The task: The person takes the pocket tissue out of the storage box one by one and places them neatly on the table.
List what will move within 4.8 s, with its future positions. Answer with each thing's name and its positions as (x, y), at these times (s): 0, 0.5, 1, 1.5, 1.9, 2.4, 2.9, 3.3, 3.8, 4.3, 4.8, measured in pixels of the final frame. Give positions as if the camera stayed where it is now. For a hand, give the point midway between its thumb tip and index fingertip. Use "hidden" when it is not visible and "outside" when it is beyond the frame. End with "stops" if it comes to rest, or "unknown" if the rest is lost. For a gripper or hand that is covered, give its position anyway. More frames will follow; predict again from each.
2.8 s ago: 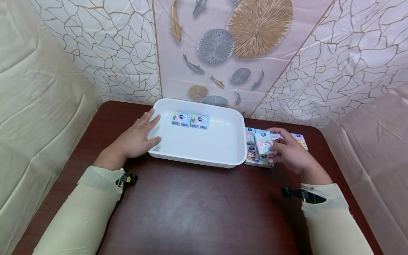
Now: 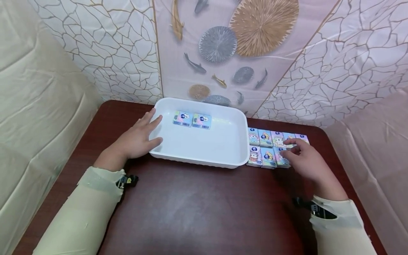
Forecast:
pastel pocket tissue pack: (201, 121) (201, 121) (201, 121) (201, 121) (201, 121) (201, 121) (201, 121) (201, 121) (201, 123) (201, 130) (210, 126)
right hand: (285, 146) (259, 132) (234, 126) (222, 117) (212, 113) (208, 112) (207, 117) (206, 119) (206, 123) (203, 127) (212, 122)

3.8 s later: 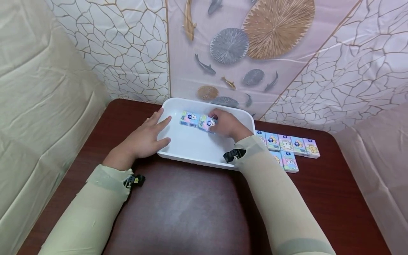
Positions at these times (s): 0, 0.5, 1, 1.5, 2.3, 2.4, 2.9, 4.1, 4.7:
pastel pocket tissue pack: (208, 124) (208, 131) (217, 128) (233, 127) (259, 136) (264, 138) (283, 150) (305, 160) (306, 162)
right hand: (213, 124) (211, 128) (220, 123) (235, 122) (262, 132) (266, 133) (285, 143) (313, 152) (314, 154)

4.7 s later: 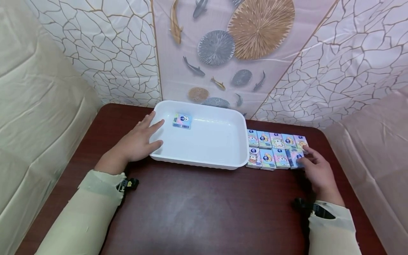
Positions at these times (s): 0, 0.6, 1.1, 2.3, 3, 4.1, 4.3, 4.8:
right hand: (304, 150) (301, 152) (299, 152) (301, 150) (293, 144) (232, 128) (222, 124) (205, 114)

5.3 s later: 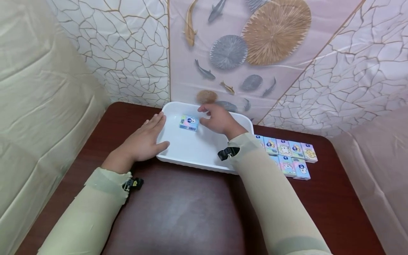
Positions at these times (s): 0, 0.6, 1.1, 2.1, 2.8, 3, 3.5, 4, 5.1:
pastel pocket tissue pack: (189, 123) (189, 123) (190, 123) (193, 124) (209, 122) (216, 124) (241, 121) (271, 137) (316, 164)
right hand: (204, 116) (198, 119) (198, 121) (200, 121) (217, 121) (224, 122) (250, 122) (278, 138) (324, 163)

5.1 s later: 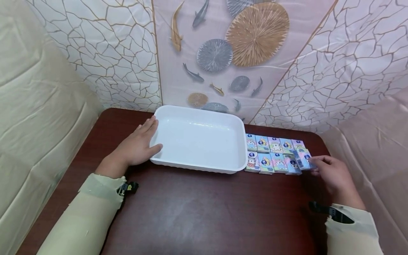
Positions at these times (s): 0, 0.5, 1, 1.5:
right hand: (314, 158) (317, 165) (314, 167) unknown

